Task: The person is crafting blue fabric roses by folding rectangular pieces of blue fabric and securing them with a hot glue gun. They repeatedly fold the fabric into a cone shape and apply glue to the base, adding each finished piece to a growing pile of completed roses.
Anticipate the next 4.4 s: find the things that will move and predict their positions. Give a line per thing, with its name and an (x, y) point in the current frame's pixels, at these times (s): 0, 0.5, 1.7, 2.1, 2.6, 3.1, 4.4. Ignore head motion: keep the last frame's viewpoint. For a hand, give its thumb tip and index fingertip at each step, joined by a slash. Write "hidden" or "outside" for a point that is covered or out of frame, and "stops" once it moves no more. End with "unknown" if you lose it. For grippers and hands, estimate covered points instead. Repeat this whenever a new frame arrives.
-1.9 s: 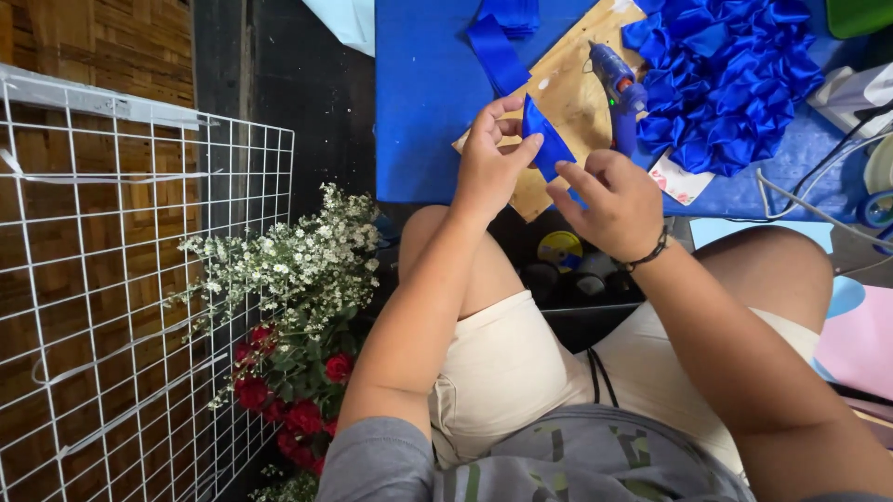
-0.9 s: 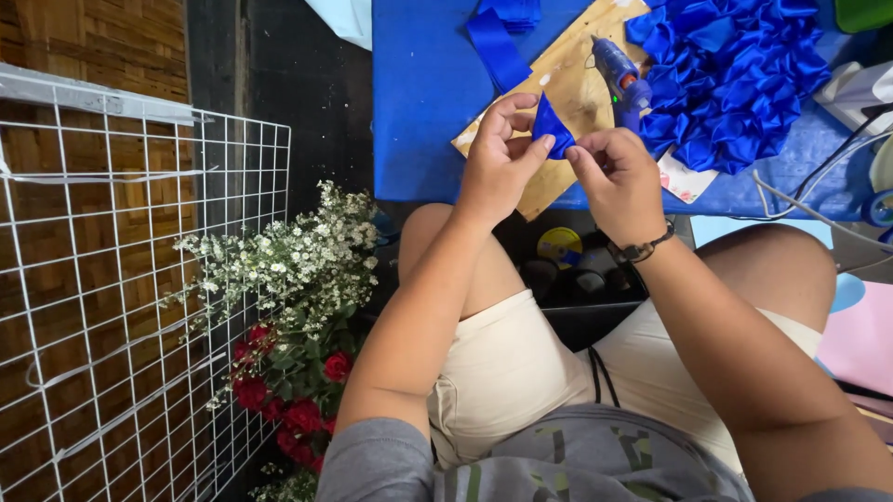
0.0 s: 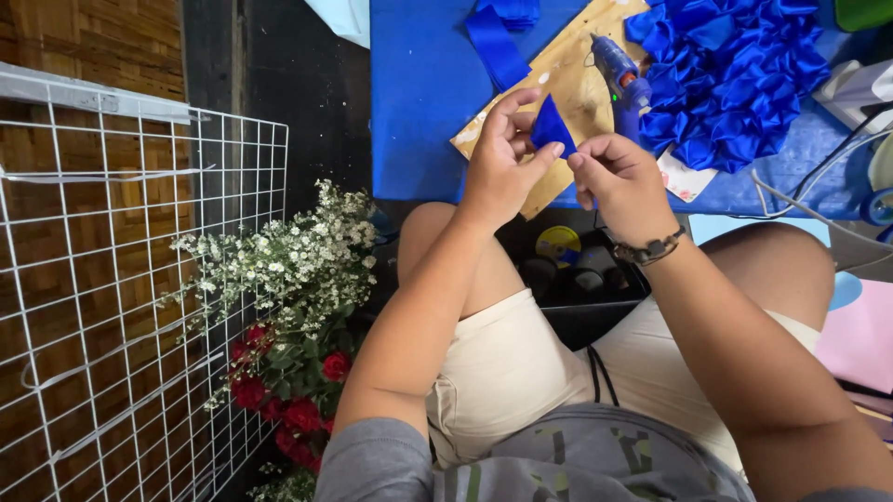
blue satin ribbon piece: (551, 130) (552, 133) (566, 134) (567, 141) (560, 146) (552, 142) (569, 149)
left hand: (560, 147)/(540, 95) (561, 154)/(541, 92) (571, 163)/(552, 92) (566, 165)/(557, 98) (569, 166)/(557, 104) (561, 159)/(547, 100) (566, 170)/(554, 115)
right hand: (572, 155)/(578, 165) (582, 163)/(576, 162) (578, 150)/(586, 153) (591, 135)/(592, 103) (588, 138)/(580, 135) (585, 139)/(564, 134) (600, 150)/(587, 137)

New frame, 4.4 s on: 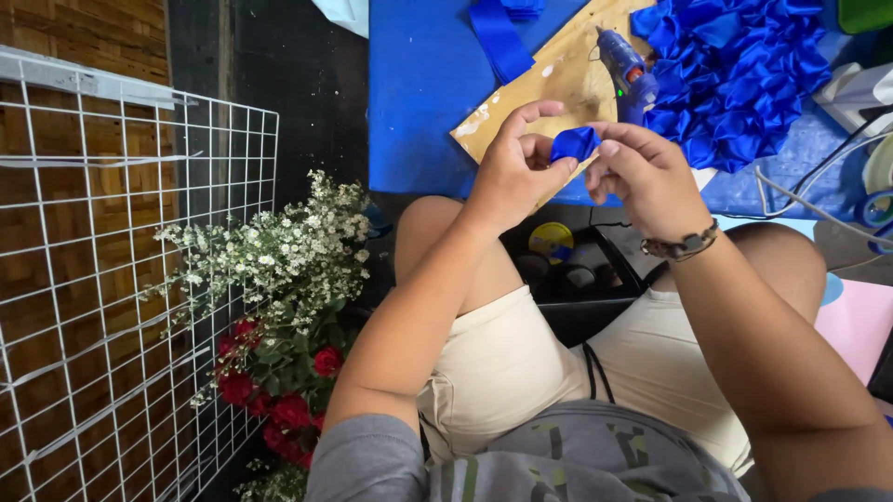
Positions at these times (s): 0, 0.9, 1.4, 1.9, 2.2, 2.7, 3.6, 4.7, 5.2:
blue hot glue gun: (631, 78) (631, 78) (631, 78) (631, 78) (631, 78) (631, 78) (623, 109) (601, 108) (603, 120)
blue satin ribbon piece: (573, 144) (558, 128) (542, 193) (708, 124) hidden hidden hidden hidden hidden
blue satin ribbon piece: (501, 42) (501, 42) (501, 42) (501, 42) (501, 42) (503, 38) (543, 124) stops
left hand: (570, 166)/(559, 109) (561, 147)/(548, 93) (537, 215)/(579, 163) (715, 151)/(740, 97) outside (513, 79)/(510, 75) (537, 156)/(538, 120) stops
right hand: (605, 146)/(591, 132) (550, 278)/(552, 284) (577, 265)/(570, 256) (584, 250)/(580, 243) (591, 250)/(587, 252) (628, 191)/(617, 178) (608, 145)/(624, 134) (588, 132)/(615, 126) (594, 147)/(621, 138)

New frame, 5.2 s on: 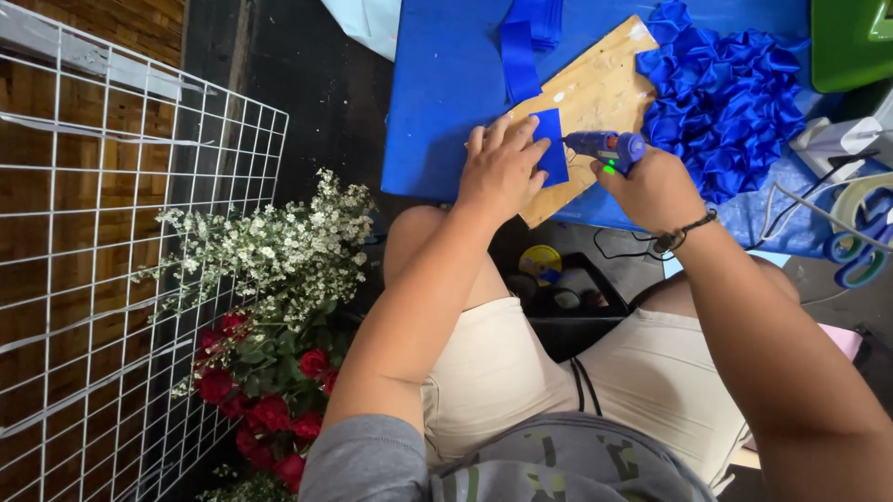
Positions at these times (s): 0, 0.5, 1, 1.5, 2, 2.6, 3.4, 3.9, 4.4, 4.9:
blue hot glue gun: (607, 146) (611, 165) (633, 176) (637, 88) (627, 92) stops
blue satin ribbon piece: (550, 146) (553, 147) (553, 146) (552, 147) (558, 162) (559, 168) (540, 175) (536, 176) (536, 175) (549, 176)
left hand: (539, 176)/(545, 142) (540, 176)/(547, 144) (544, 175)/(547, 145) (538, 129)/(538, 115) (538, 135)/(538, 134) (551, 141)/(560, 136) (527, 163)/(542, 169) (523, 165)/(542, 161) (523, 164)/(542, 160) (541, 168)/(548, 178)
right hand: (594, 172)/(618, 167) (594, 185)/(617, 182) (620, 201)/(624, 182) (607, 116)/(618, 137) (629, 105)/(695, 48) (581, 132)/(573, 109) (575, 161)/(564, 161) (568, 176)/(561, 175) (567, 185)/(558, 176) (575, 182)/(558, 177)

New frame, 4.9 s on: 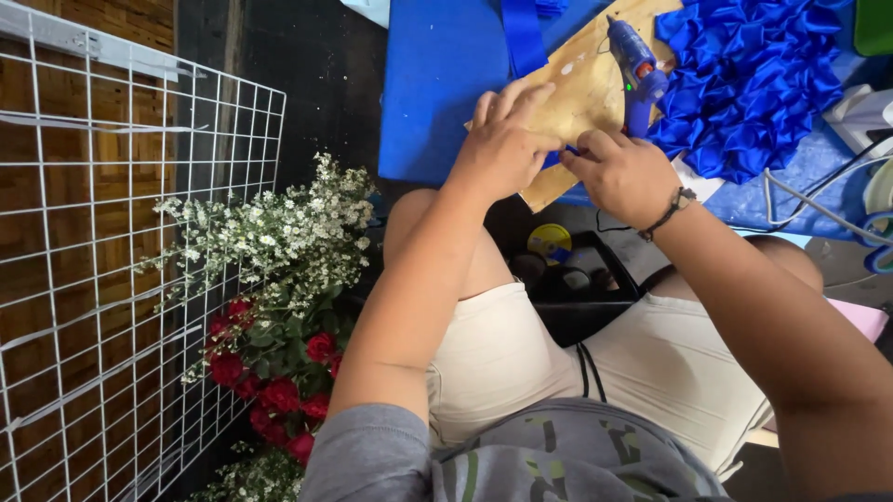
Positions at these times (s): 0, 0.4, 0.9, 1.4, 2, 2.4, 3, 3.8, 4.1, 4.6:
blue satin ribbon piece: (555, 156) (564, 152) (553, 126) (563, 121) (567, 118) (573, 118) (564, 109) (577, 108) stops
left hand: (547, 147)/(555, 158) (560, 139)/(563, 129) (551, 116)/(540, 89) (560, 123)/(544, 82) (567, 126)/(554, 80) (580, 141)/(564, 77) (567, 130)/(539, 63) (578, 135)/(560, 68) stops
right hand: (584, 162)/(565, 156) (634, 158)/(612, 144) (571, 185)/(581, 164) (584, 157)/(590, 154) (587, 140)/(590, 146) (588, 137)/(598, 150) (593, 146)/(583, 139) (594, 132)/(606, 138) (594, 132)/(597, 140) (632, 112)/(606, 99)

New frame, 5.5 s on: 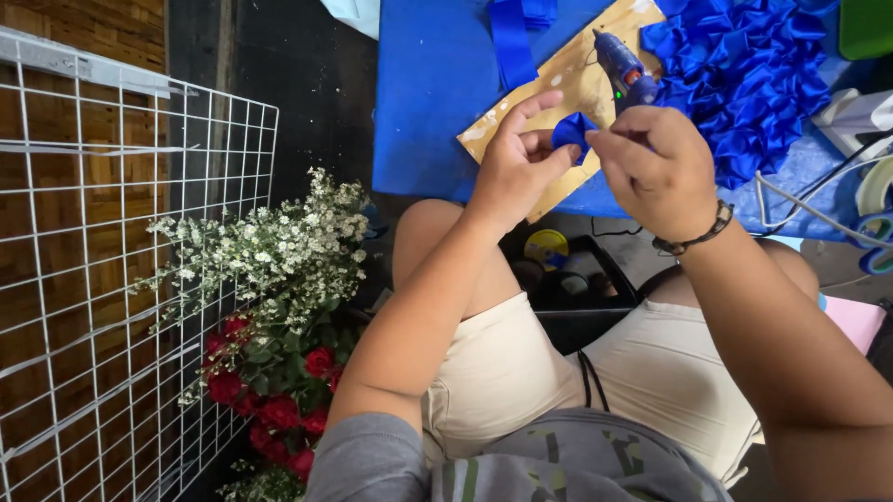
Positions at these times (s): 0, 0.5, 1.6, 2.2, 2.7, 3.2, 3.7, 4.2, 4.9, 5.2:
blue satin ribbon piece: (572, 135) (577, 148) (590, 141) (593, 146) (609, 161) (616, 189) hidden hidden hidden hidden
blue satin ribbon piece: (512, 46) (512, 46) (512, 46) (512, 46) (512, 46) (512, 46) (512, 46) (512, 42) (549, 123) (548, 123)
left hand: (577, 151)/(563, 98) (574, 160)/(569, 103) (584, 164)/(569, 114) (584, 166)/(572, 116) (602, 184)/(589, 122) (601, 184)/(586, 141) (522, 124)/(514, 97) (513, 89)/(515, 82) (548, 172)/(556, 140) (525, 147)/(531, 114)
right hand: (602, 137)/(594, 135) (622, 139)/(613, 114) (602, 147)/(597, 156) (606, 146)/(598, 155) (629, 155)/(622, 166) (641, 203)/(633, 210) (692, 177)/(690, 174) (696, 182)/(695, 161) (603, 124)/(629, 117) (618, 114)/(637, 109)

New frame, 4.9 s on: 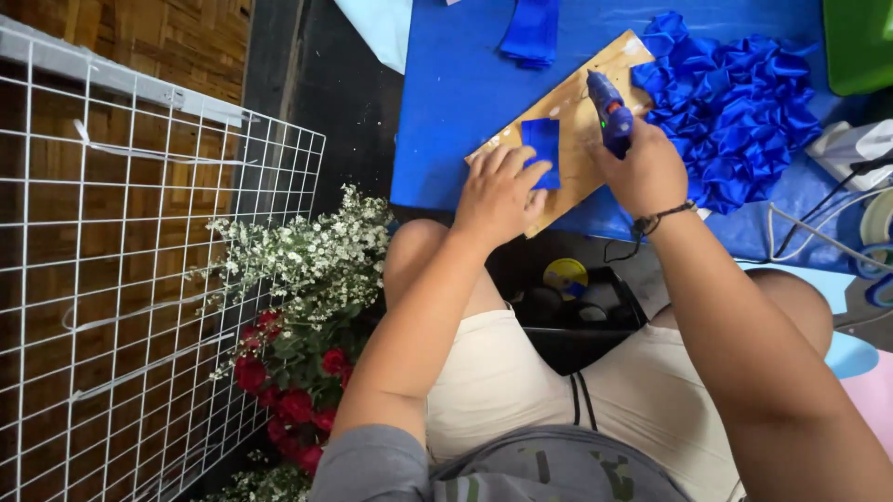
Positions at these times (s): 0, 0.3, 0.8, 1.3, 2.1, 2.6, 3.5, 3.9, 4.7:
blue hot glue gun: (611, 113) (621, 112) (636, 128) (643, 141) (620, 150) (608, 146) (612, 162) (616, 172) (653, 115)
blue satin ribbon piece: (540, 151) (541, 151) (540, 153) (503, 150) (484, 137) stops
left hand: (540, 194)/(546, 165) (520, 171)/(525, 143) (548, 180)/(529, 137) (508, 171)/(507, 130) (560, 174)/(557, 176) (556, 188)/(559, 171) (555, 189)/(559, 171) (554, 188)/(560, 170) (552, 165)/(555, 148)
right hand: (592, 153)/(616, 147) (605, 144)/(624, 141) (623, 158)/(628, 149) (628, 165)/(634, 160) (601, 172)/(625, 165) (590, 171)/(616, 165) (597, 185)/(627, 184) (604, 197)/(629, 193) (626, 147)/(633, 151)

